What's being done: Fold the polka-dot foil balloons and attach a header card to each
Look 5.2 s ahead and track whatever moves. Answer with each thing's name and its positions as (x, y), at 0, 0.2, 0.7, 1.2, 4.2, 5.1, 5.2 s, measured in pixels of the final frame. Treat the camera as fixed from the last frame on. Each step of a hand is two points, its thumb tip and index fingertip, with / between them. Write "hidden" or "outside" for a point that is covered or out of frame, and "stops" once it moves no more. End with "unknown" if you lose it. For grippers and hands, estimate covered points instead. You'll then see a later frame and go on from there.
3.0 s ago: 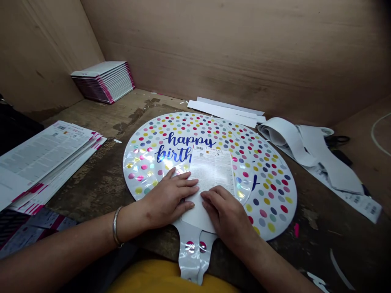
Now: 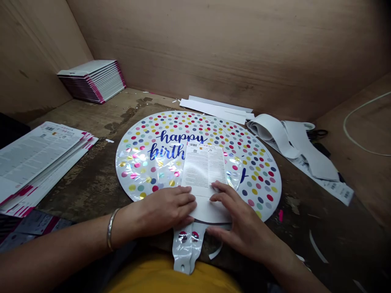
white printed card sleeve: (204, 177) (204, 176) (200, 173) (204, 171) (82, 63) stops
left hand: (192, 217)/(198, 207) (192, 212)/(196, 204) (189, 193)/(190, 186) (193, 190)/(170, 152) (154, 159)/(161, 152) (173, 186)/(175, 191) (173, 183)/(174, 190)
right hand: (213, 230)/(212, 204) (217, 213)/(209, 210) (214, 192)/(221, 193) (230, 185)/(230, 192) unknown

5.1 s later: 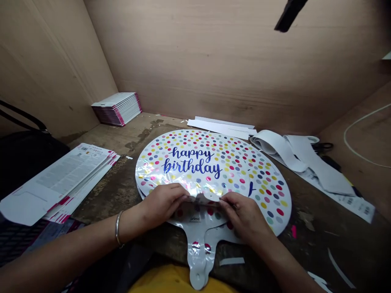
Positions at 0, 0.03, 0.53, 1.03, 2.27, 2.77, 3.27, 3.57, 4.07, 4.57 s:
polka-dot foil balloon: (205, 168) (204, 168) (206, 169) (204, 175) (196, 158) (195, 153) (194, 147) (197, 169) (208, 168) (204, 171)
polka-dot foil balloon: (205, 213) (205, 213) (205, 213) (205, 213) (194, 189) (194, 177) (205, 181) stops
left hand: (186, 197)/(187, 202) (186, 195)/(186, 202) (182, 199)/(182, 192) (183, 175)/(182, 178) (198, 185)/(197, 178) (194, 198)/(193, 170) (167, 169)/(162, 153) (160, 169)/(155, 155) (166, 178)/(179, 167) (159, 178)/(168, 178)
right hand: (221, 200)/(220, 208) (220, 199)/(221, 209) (206, 201)/(202, 194) (211, 228)/(207, 233) (212, 168)/(213, 171) unknown

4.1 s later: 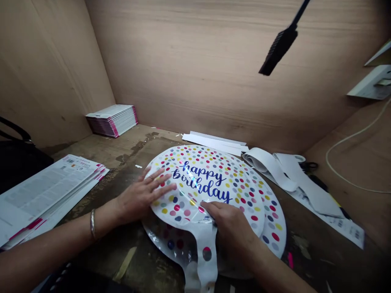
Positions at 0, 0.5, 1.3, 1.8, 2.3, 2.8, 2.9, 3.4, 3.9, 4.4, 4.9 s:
polka-dot foil balloon: (202, 186) (197, 189) (197, 173) (199, 173) (197, 178) (196, 176) (195, 175) (198, 178) (200, 177) (205, 185) (211, 192)
left hand: (157, 197)/(172, 186) (150, 197)/(159, 197) (155, 168)/(151, 172) (154, 168)/(150, 171) (206, 214)/(210, 194) (202, 213)/(205, 194) (203, 214)/(206, 194) (148, 178)/(142, 161) (199, 197)/(203, 188) (198, 198)/(204, 192) (189, 196)/(197, 196)
right hand: (210, 219)/(198, 208) (241, 215)/(230, 205) (238, 182)/(239, 190) (241, 183)/(244, 190) (233, 188)/(233, 186) (256, 204)/(256, 190) (233, 204)/(228, 188) (218, 207)/(214, 192) (236, 200)/(228, 200) (241, 223)/(226, 207) (230, 255)/(215, 208)

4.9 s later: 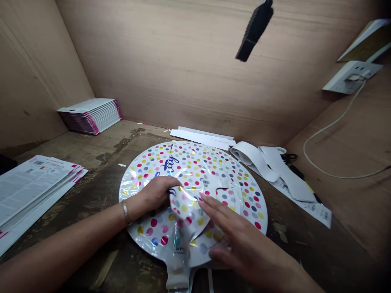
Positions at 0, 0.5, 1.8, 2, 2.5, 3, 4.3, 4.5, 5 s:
polka-dot foil balloon: (197, 187) (182, 211) (177, 179) (180, 180) (182, 182) (174, 181) (192, 175) (183, 212) (183, 210)
left hand: (175, 193)/(183, 192) (155, 212)/(164, 204) (147, 184)/(151, 181) (179, 181)/(181, 168) (187, 194)/(184, 173) (150, 164)/(152, 154) (168, 182)/(170, 180) (158, 215)/(165, 213) (152, 209)/(157, 212)
right hand: (213, 248)/(199, 203) (222, 214)/(209, 195) (204, 181)/(209, 187) (206, 181)/(210, 187) (196, 183)/(200, 175) (185, 188)/(185, 175) (221, 180)/(215, 176) (216, 218)/(201, 209) (220, 216)/(210, 210)

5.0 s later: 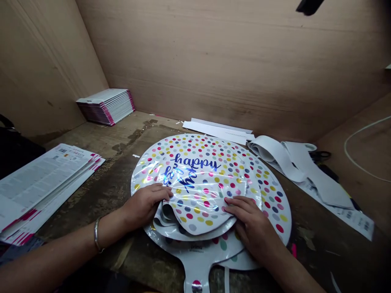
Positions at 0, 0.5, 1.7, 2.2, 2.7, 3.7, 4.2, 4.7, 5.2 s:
polka-dot foil balloon: (197, 205) (193, 201) (204, 189) (206, 188) (203, 186) (198, 178) (199, 180) (204, 182) (205, 205)
left hand: (166, 202)/(171, 205) (166, 201)/(171, 202) (196, 194)/(197, 173) (195, 193)/(196, 172) (191, 195)/(198, 182) (180, 182)/(177, 187) (186, 189)/(197, 187) (194, 184)/(199, 184) (187, 200)/(196, 200)
right hand: (237, 215)/(225, 207) (229, 218)/(215, 205) (219, 189)/(216, 183) (214, 180)/(214, 168) (205, 175)/(205, 182) (212, 188)/(214, 197) (212, 190)/(205, 184) (219, 185)/(213, 172) (210, 201)/(201, 184)

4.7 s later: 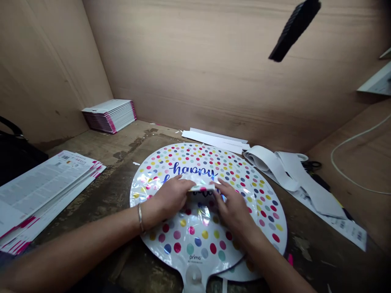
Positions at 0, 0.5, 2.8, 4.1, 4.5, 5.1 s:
polka-dot foil balloon: (202, 190) (203, 212) hidden (227, 219) (204, 210) (227, 221)
white printed card sleeve: (38, 186) (38, 186) (162, 184) (182, 204) (187, 207) (193, 212)
left hand: (192, 192)/(197, 193) (186, 207)/(194, 207) (155, 200)/(161, 193) (187, 241)/(197, 191) unknown
right hand: (216, 193)/(211, 180) (207, 208)/(200, 192) unknown

